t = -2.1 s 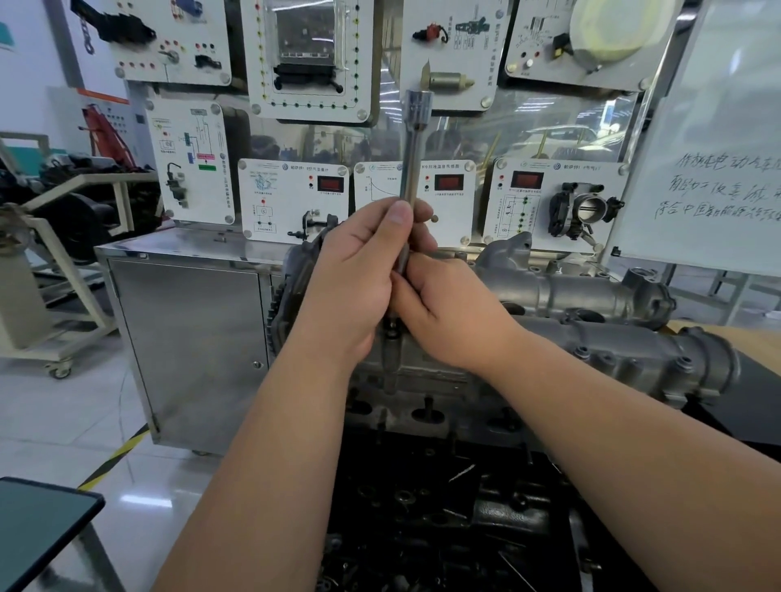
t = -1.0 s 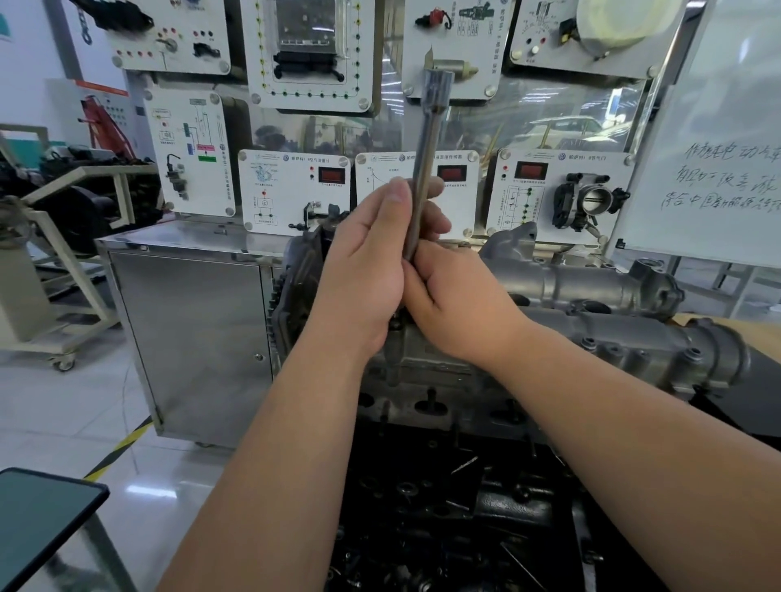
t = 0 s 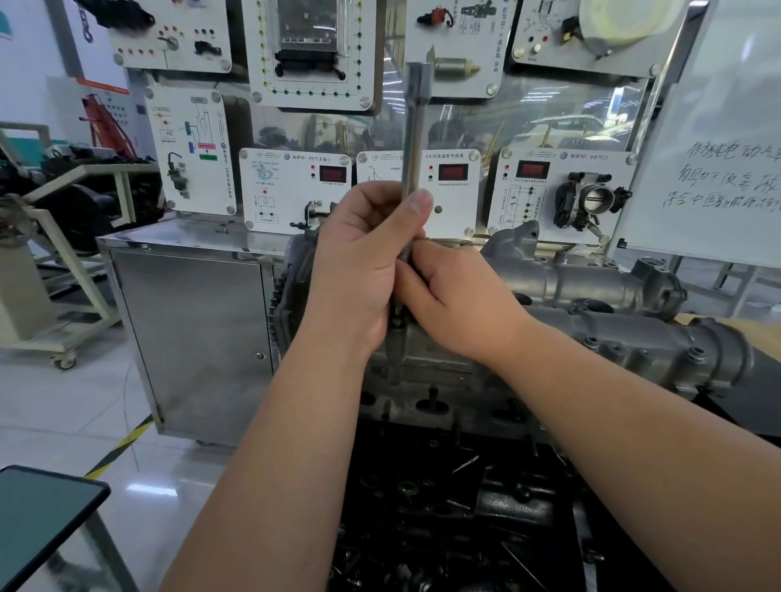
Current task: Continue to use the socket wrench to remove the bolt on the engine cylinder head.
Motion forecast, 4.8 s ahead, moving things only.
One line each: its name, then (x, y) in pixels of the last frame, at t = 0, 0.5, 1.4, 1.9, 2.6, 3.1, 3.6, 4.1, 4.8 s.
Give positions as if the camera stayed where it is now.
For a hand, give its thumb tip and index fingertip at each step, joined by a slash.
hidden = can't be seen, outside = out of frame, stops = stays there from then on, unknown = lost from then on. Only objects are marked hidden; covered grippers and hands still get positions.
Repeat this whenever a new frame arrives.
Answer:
left hand: (416, 195)/(414, 198) (424, 203)/(407, 205) (418, 207)/(405, 203) (421, 205)/(402, 206) (422, 182)/(450, 199) (414, 196)/(444, 207) (408, 221)/(435, 214) (414, 228)/(417, 218) (402, 221)/(410, 221)

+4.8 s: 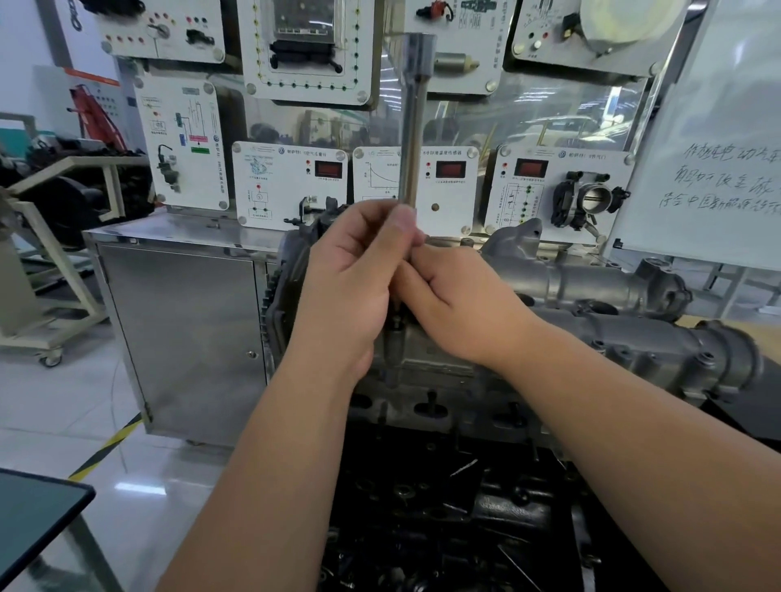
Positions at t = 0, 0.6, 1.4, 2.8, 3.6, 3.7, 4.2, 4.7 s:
long steel socket wrench: (409, 181) (398, 175) (398, 175) (421, 177) (415, 175) (422, 175) (428, 178) (411, 173)
left hand: (405, 216)/(413, 217) (395, 202)/(424, 204) (391, 193)/(422, 188) (420, 217)/(424, 207) (409, 215)/(413, 203) (405, 209)/(431, 200) (419, 212)/(439, 212) (407, 211)/(410, 205)
right hand: (383, 253)/(408, 297) (382, 260)/(401, 299) (384, 269)/(400, 301) (395, 258)/(404, 291) (390, 251)/(404, 278) (392, 251)/(407, 281) (397, 250)/(416, 291) (390, 249)/(404, 282)

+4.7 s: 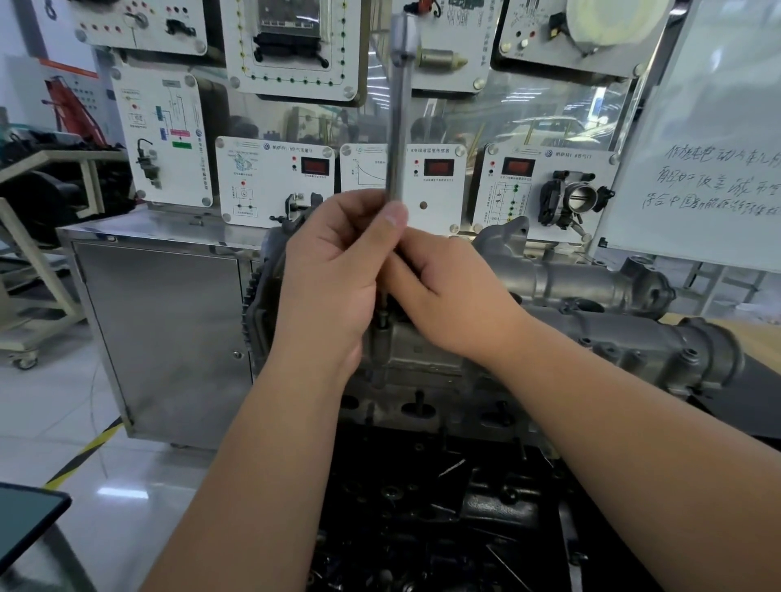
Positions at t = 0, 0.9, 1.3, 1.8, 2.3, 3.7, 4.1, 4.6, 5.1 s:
left hand: (392, 208)/(395, 201) (412, 223)/(403, 204) (395, 210)/(419, 205) (391, 214)/(407, 193) (392, 212)/(413, 196) (391, 213)/(384, 193) (408, 224)/(390, 205) (392, 214)/(401, 210) (382, 205)/(410, 204)
right hand: (375, 247)/(389, 280) (378, 249)/(398, 288) (373, 246)/(395, 293) (378, 244)/(393, 284) (378, 246)/(388, 285) (375, 250)/(388, 280) (375, 251)/(390, 284) (373, 250)/(402, 295) (372, 250)/(394, 290)

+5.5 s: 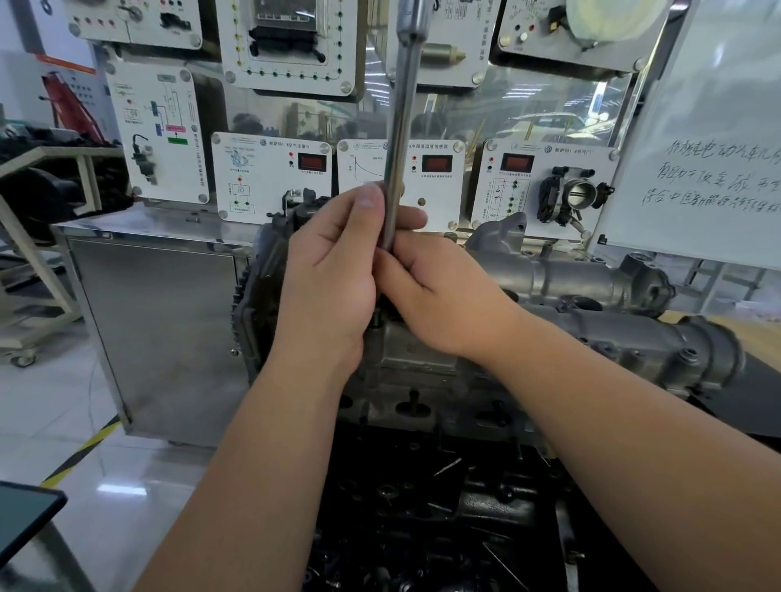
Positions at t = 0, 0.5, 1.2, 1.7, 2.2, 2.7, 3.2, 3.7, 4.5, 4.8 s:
long steel socket wrench: (395, 159) (389, 157) (376, 160) (400, 162) (399, 172) (386, 163) (379, 166) (394, 165) (383, 168) (382, 168)
left hand: (376, 196)/(405, 199) (374, 195)/(387, 183) (359, 187)/(394, 184) (392, 198)/(405, 186) (405, 200)/(407, 182) (402, 197)/(397, 186) (393, 191)/(373, 187) (376, 186)/(413, 188) (387, 197)/(382, 187) (370, 187)/(406, 185)
right hand: (365, 246)/(384, 288) (366, 244)/(379, 278) (360, 250)/(380, 281) (367, 245)/(387, 285) (368, 249)/(384, 279) (363, 245)/(379, 264) (360, 253)/(373, 265) (370, 250)/(386, 284) (365, 251)/(373, 277) (366, 251)/(380, 285)

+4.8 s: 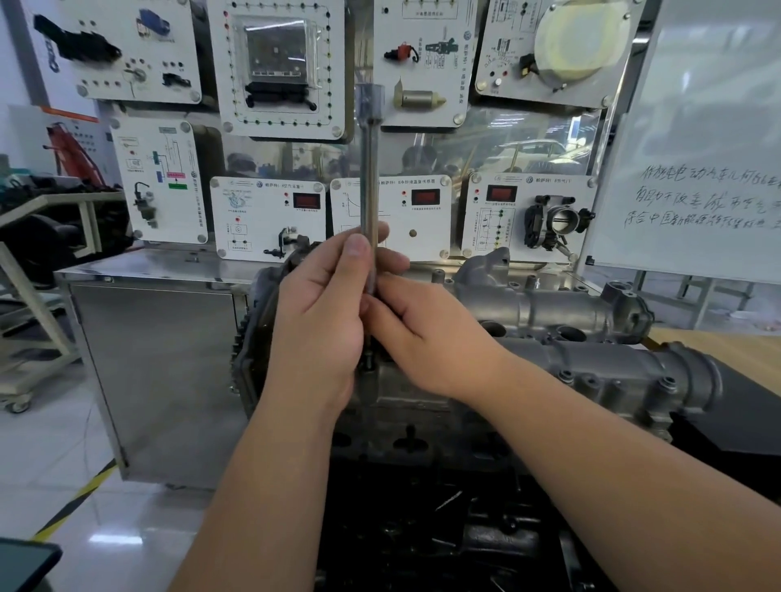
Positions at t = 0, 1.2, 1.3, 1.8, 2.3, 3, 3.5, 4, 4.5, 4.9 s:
long steel socket wrench: (369, 222) (378, 225) (376, 227) (381, 225) (370, 221) (374, 225) (386, 224) (365, 221) stops
left hand: (358, 240)/(391, 237) (373, 262)/(393, 249) (371, 266)/(385, 255) (383, 277)/(383, 259) (361, 256)/(391, 241) (372, 262)/(397, 254) (388, 271)/(383, 259) (370, 257)/(375, 250) stops
right hand: (358, 296)/(371, 326) (352, 299)/(372, 337) (346, 305)/(377, 341) (355, 301)/(383, 342) (356, 299)/(376, 334) (353, 293)/(380, 335) (359, 293)/(387, 339) (351, 301)/(362, 314) (350, 303)/(372, 323) (350, 297)/(366, 322)

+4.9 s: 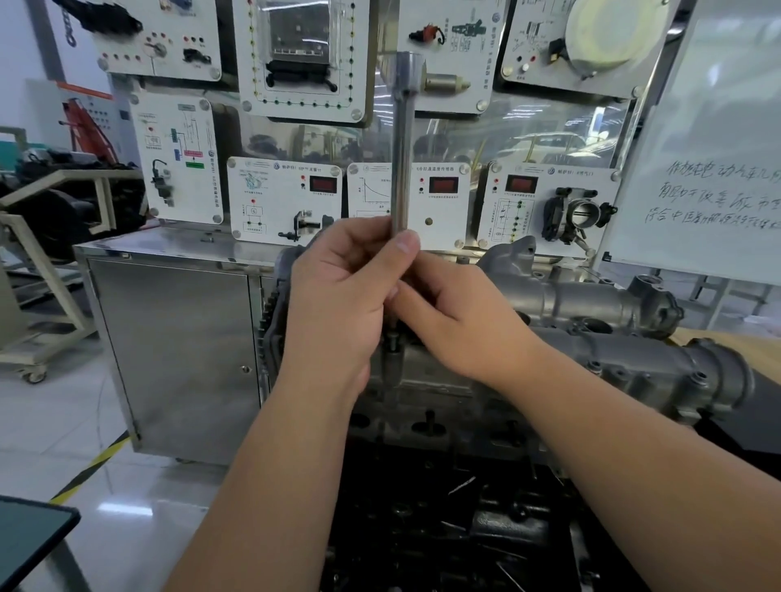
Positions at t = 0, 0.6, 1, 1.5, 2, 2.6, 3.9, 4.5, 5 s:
long steel socket wrench: (400, 198) (417, 202) (406, 200) (419, 201) (401, 201) (404, 201) (411, 199) (419, 203) (411, 203)
left hand: (408, 234)/(412, 225) (416, 242)/(410, 229) (404, 229)/(411, 221) (410, 229)/(417, 215) (377, 219)/(404, 210) (407, 225)/(402, 215) (407, 223)/(423, 215) (405, 237)/(429, 223) (397, 227)/(415, 219)
right hand: (382, 276)/(397, 302) (386, 275)/(410, 313) (387, 277)/(397, 306) (391, 275)/(401, 310) (382, 275)/(391, 307) (387, 276)/(403, 299) (393, 274)/(396, 304) (391, 273)/(399, 306) (389, 276)/(402, 310)

